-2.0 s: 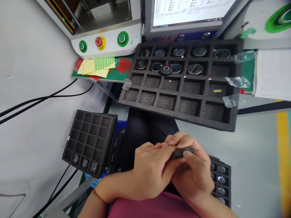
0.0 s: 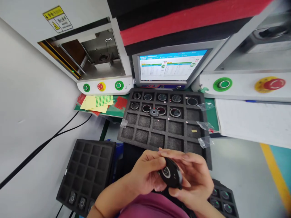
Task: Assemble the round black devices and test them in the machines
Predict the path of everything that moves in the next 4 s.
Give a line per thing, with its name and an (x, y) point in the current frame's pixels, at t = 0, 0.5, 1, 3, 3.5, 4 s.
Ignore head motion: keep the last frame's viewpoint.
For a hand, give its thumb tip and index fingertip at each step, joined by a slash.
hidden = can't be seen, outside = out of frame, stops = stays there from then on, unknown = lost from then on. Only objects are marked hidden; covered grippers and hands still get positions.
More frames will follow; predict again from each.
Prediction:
round black smartwatch body: (170, 173) (208, 131) (212, 130) (170, 90) stops
round black smartwatch body: (154, 113) (154, 110) (155, 108) (146, 90) stops
round black smartwatch body: (104, 58) (104, 58) (104, 58) hidden (106, 81) (146, 108)
round black smartwatch body: hidden (288, 15) (288, 15) hidden outside (171, 109)
left hand: (163, 160)/(170, 176) (155, 117)/(155, 107) (158, 109)/(156, 106) unknown
right hand: (170, 191)/(183, 162) (204, 135)/(232, 124) (212, 131)/(226, 125) unknown

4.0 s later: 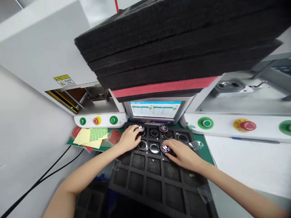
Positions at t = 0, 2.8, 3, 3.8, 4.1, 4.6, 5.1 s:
round black smartwatch body: (164, 128) hidden hidden (225, 83) (225, 86) stops
round black smartwatch body: (141, 128) hidden hidden (102, 97) (99, 97) stops

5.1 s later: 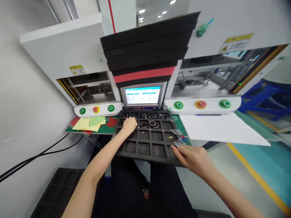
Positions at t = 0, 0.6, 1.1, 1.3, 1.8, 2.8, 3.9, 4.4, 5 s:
round black smartwatch body: (135, 123) (147, 168) (151, 179) (155, 181) (154, 181) (141, 163) (148, 167) (150, 170) (165, 128)
clear protective film: hidden (182, 145) (182, 145) (182, 145) (182, 145) (182, 145) (163, 175) (152, 171) hidden
left hand: (139, 122)/(136, 119) (147, 169)/(150, 167) (148, 178)/(154, 171) (149, 178)/(155, 173) (150, 179)/(156, 174) (143, 162)/(145, 161) (152, 166)/(151, 169) (150, 168)/(155, 165) (165, 130)/(164, 129)
right hand: (171, 146)/(182, 158) (157, 170)/(155, 165) (160, 175)/(155, 176) (160, 175)/(158, 180) (162, 176)/(158, 179) (185, 134)/(186, 138) (165, 169)/(168, 176) (152, 172)/(155, 178) (185, 165)/(190, 171)

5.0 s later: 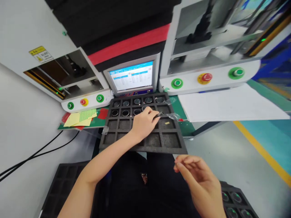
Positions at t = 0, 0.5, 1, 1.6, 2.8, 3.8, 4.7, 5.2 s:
round black smartwatch body: (157, 115) (164, 107) (164, 110) stops
round black smartwatch body: (145, 108) (146, 108) (147, 107) (157, 160) (140, 156) (139, 160) (143, 163) (110, 131)
clear protective film: (174, 116) (174, 116) (174, 116) (174, 116) (174, 116) (162, 152) (145, 164) hidden
left hand: (157, 118)/(157, 116) (165, 111)/(163, 113) (148, 109)/(148, 108) (163, 165)/(160, 163) (143, 157)/(143, 155) (142, 156)/(143, 159) (141, 163)/(148, 161) (112, 132)/(113, 130)
right hand: (178, 161)/(183, 166) (210, 160)/(212, 165) (202, 163)/(206, 169) (169, 164)/(166, 163) (181, 115)/(183, 119) (164, 150)/(169, 156) (146, 169)/(148, 175) (151, 168)/(156, 176)

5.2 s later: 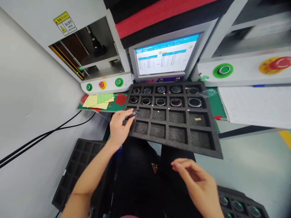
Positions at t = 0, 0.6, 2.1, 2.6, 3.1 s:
round black smartwatch body: hidden hidden (81, 214) (86, 215) (109, 183)
left hand: (132, 116)/(133, 114) (129, 113)/(130, 116) (80, 212)/(77, 213) (81, 210)/(79, 212) (105, 180)/(109, 182)
right hand: (174, 161)/(177, 170) (184, 146)/(176, 152) unknown

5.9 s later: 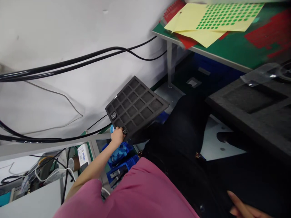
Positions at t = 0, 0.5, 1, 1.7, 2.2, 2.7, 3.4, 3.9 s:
round black smartwatch body: (124, 131) (124, 132) (135, 130) hidden outside (267, 119) (200, 110) (196, 115)
left hand: (125, 134)/(123, 131) (125, 134)/(123, 131) (139, 132)/(137, 130) outside outside (262, 134)/(246, 130) (207, 120)/(203, 120) (203, 123)/(199, 125)

